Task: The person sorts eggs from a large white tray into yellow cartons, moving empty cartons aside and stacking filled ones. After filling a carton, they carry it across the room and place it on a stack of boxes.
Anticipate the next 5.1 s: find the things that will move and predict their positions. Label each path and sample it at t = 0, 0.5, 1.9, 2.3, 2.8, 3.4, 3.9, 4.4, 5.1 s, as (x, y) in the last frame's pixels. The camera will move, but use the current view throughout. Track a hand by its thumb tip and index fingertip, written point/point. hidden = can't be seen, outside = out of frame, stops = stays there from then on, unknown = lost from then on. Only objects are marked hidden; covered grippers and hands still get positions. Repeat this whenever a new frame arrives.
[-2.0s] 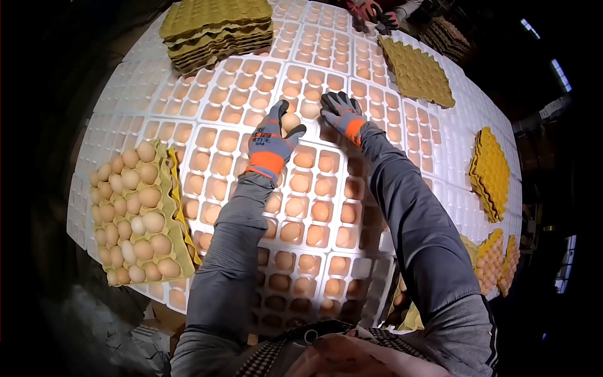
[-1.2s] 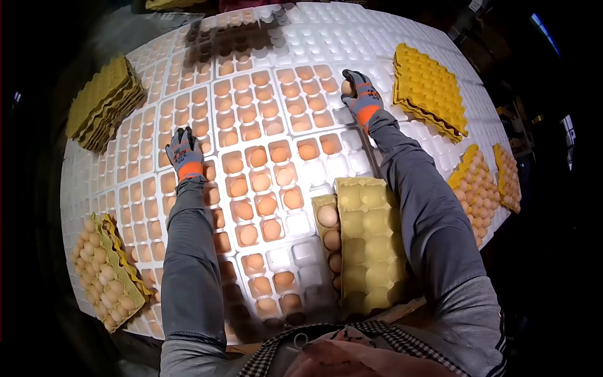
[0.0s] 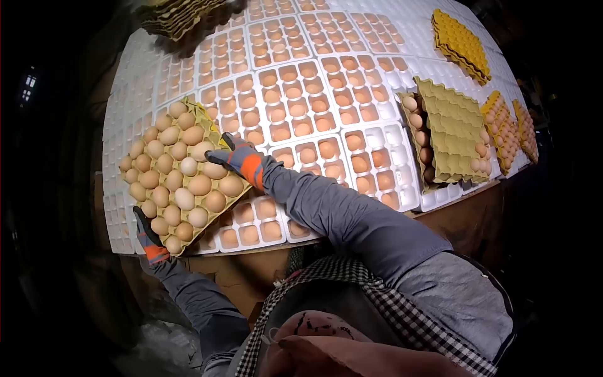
egg-filled green carton nested on a yellow carton: (179, 174) (302, 124) (295, 125) stops
green pulp egg carton: (452, 132) (452, 132) (452, 132) (452, 132) (452, 132) (452, 132) (475, 96) (456, 44) (456, 44)
olive pulp egg carton: (417, 135) (417, 135) (417, 135) (417, 135) (417, 135) (417, 135) (417, 135) (446, 138) (506, 123)
handful of brown eggs: hidden (498, 156) (493, 156) (476, 95) (405, 59) (428, 46) hidden hidden hidden
handful of brown eggs: hidden (506, 147) (508, 148) (502, 122) (414, 72) hidden hidden hidden hidden
left hand: (141, 206)/(141, 198) (275, 123)/(246, 109) (497, 172)/(494, 153) (488, 101)/(470, 84) (411, 67)/(407, 48) (435, 49)/(432, 41) (456, 7)/outside (433, 144)/(411, 129) (514, 116)/(498, 101)
right hand: (209, 158)/(224, 138) (412, 151)/(401, 110) (520, 156)/(509, 137) (513, 134)/(507, 112) (414, 61)/(407, 54) (496, 130)/(490, 110) (518, 129)/(516, 109) (482, 90)/(485, 74) (526, 122)/(525, 113)

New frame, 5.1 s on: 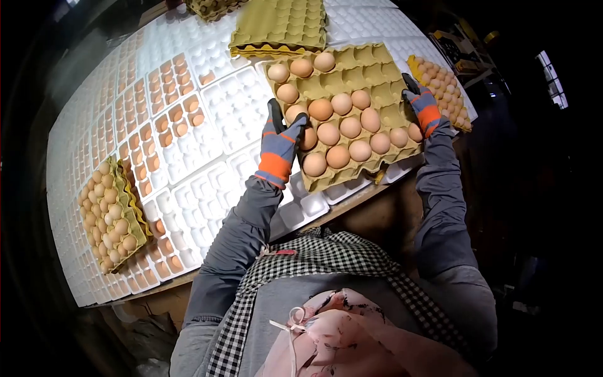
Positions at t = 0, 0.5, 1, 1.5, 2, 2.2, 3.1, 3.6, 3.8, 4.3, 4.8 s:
olive pulp egg carton: (344, 113) (366, 106) stops
handful of brown eggs: (320, 154) (353, 135) (370, 130) (357, 110) (239, 240) (236, 216) (236, 216) (236, 216) (236, 216) hidden hidden
handful of brown eggs: (363, 137) (397, 122) (416, 97) (386, 86) (266, 219) (265, 215) (265, 215) (265, 215) (265, 215) hidden hidden
handful of brown eggs: hidden hidden hidden hidden hidden (330, 119) (332, 90) (325, 76) (297, 148) (200, 256) (198, 229)
handful of brown eggs: hidden hidden hidden hidden hidden (335, 92) (337, 70) (357, 56) (339, 74) (209, 210) (263, 221)
left hand: (304, 119)/(282, 101) (354, 156)/(361, 137) (378, 145)/(380, 117) (372, 121)/(360, 102) (244, 245)/(226, 240) (228, 206)/(213, 197) (338, 123)/(341, 95) (327, 89)/(322, 68) (294, 148)/(285, 131) (203, 253)/(181, 255) (194, 213)/(181, 207)
right hand: (403, 92)/(402, 76) (395, 146)/(383, 127) (418, 90)/(400, 80) (384, 97)/(373, 75) (268, 232)/(247, 216) (237, 202)/(222, 177) (335, 77)/(321, 61) (358, 71)/(351, 44) (352, 59)/(315, 59) (208, 215)/(194, 206) (277, 235)/(258, 229)

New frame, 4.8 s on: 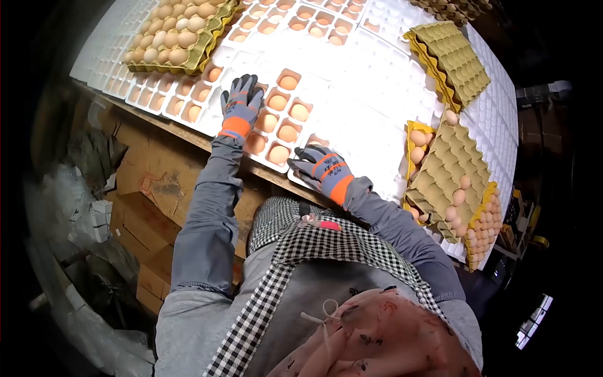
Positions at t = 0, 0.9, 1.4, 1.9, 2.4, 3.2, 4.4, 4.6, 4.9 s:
handful of brown eggs: (457, 200) (461, 195) (451, 210) (346, 137) (309, 91) hidden hidden hidden hidden
handful of brown eggs: (459, 224) (484, 244) (493, 212) (393, 115) (354, 69) (353, 76) (353, 76) (353, 76) hidden
pale brown egg: (450, 118) (450, 118) (450, 118) (450, 118) (450, 118) (399, 89) (389, 88) stops
handful of brown eggs: hidden hidden hidden hidden hidden hidden (413, 212) (418, 217) (412, 195)
handful of brown eggs: hidden hidden hidden hidden hidden hidden (434, 210) (449, 215) (428, 198)
left hand: (261, 93)/(255, 78) (457, 206)/(466, 203) (443, 231)/(459, 216) (364, 143)/(348, 119) (323, 88)/(324, 70) (350, 114)/(342, 91) (410, 228)/(424, 207) (418, 229)/(423, 209) (410, 208)/(417, 189)
right hand: (302, 182)/(294, 162) (479, 244)/(488, 234) (483, 217)/(499, 194) (384, 134)/(384, 106) (346, 69)/(349, 52) (408, 97)/(412, 76) (424, 234)/(427, 213) (451, 223)/(456, 209) (427, 210)/(430, 190)

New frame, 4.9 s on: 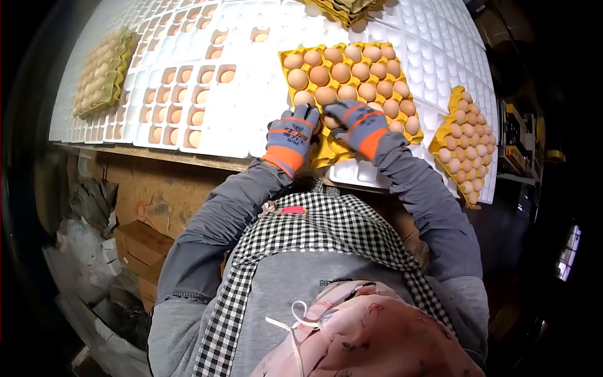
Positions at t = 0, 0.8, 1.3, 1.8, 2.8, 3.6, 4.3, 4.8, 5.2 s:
handful of brown eggs: (306, 123) (239, 155) (203, 119) (212, 127) hidden hidden hidden hidden hidden
handful of brown eggs: (336, 121) (279, 111) (221, 88) (230, 93) hidden hidden hidden hidden hidden
handful of brown eggs: hidden hidden (276, 66) (285, 69) (242, 52) (99, 142) hidden hidden hidden
handful of brown eggs: hidden hidden (301, 67) (321, 69) (328, 40) (121, 96) hidden hidden hidden
handful of brown eggs: hidden hidden hidden hidden hidden hidden hidden (354, 113) (323, 92)
handful of brown eggs: hidden hidden hidden hidden hidden hidden hidden (411, 105) (396, 109)
left hand: (312, 139)/(311, 114) (235, 155)/(233, 135) (215, 115)/(205, 98) (306, 96)/(299, 68) (250, 56)/(255, 44) (114, 137)/(103, 135) (159, 64)/(149, 55) (357, 123)/(365, 109) (338, 79)/(338, 73)
right hand: (337, 133)/(327, 108) (263, 122)/(258, 97) (214, 97)/(208, 80) (324, 83)/(318, 55) (333, 51)/(335, 29) (124, 99)/(123, 90) (338, 97)/(346, 72) (407, 104)/(414, 96) (385, 112)/(395, 107)

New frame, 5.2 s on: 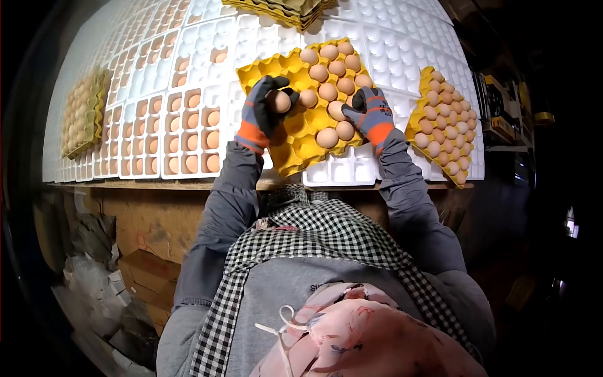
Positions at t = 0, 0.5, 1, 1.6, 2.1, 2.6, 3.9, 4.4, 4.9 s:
handful of brown eggs: (278, 102) (319, 127) (271, 166) (203, 169) (201, 60) hidden hidden hidden hidden
handful of brown eggs: (358, 104) (360, 102) (383, 114) (231, 142) (214, 128) hidden hidden hidden hidden
handful of brown eggs: hidden hidden hidden hidden (297, 80) (323, 79) (202, 50) (180, 52) hidden
handful of brown eggs: hidden hidden hidden hidden (325, 88) (358, 89) (261, 28) (215, 30) hidden
left hand: (289, 87)/(290, 80) (328, 138)/(331, 124) (277, 177)/(267, 151) (221, 171)/(208, 155) (208, 62)/(202, 52) (334, 97)/(339, 74) (232, 68)/(214, 52) (199, 56)/(194, 46) (293, 50)/(298, 31)
right hand: (347, 109)/(358, 101) (356, 105)/(356, 82) (400, 105)/(388, 96) (234, 144)/(223, 134) (245, 155)/(234, 137) (369, 106)/(365, 85) (264, 49)/(267, 27) (206, 25)/(210, 16) (345, 62)/(353, 51)

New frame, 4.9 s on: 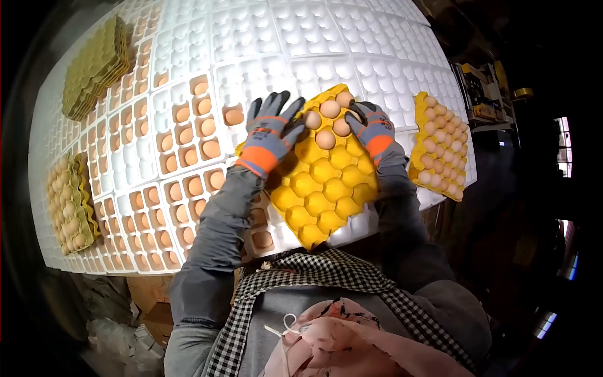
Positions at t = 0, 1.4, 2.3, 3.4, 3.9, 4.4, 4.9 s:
yellow egg carton: (316, 170) (316, 170) (316, 170) (121, 198) (24, 146) (45, 66) (47, 110)
handful of brown eggs: (318, 127) (259, 184) (136, 181) hidden hidden hidden hidden
handful of brown eggs: (349, 115) (319, 112) (184, 88) (369, 151) (110, 162) hidden hidden
left hand: (299, 125)/(300, 100) (248, 187)/(255, 165) (149, 174)/(141, 165) (188, 299)/(177, 283) (51, 181)/(38, 170) (48, 112)/(46, 96) (45, 179)/(32, 172)
right hand: (350, 120)/(355, 105) (315, 122)/(306, 101) (174, 94)/(172, 82) (313, 199)/(376, 77) (112, 173)/(106, 162) (175, 237)/(172, 218) (88, 214)/(88, 188)

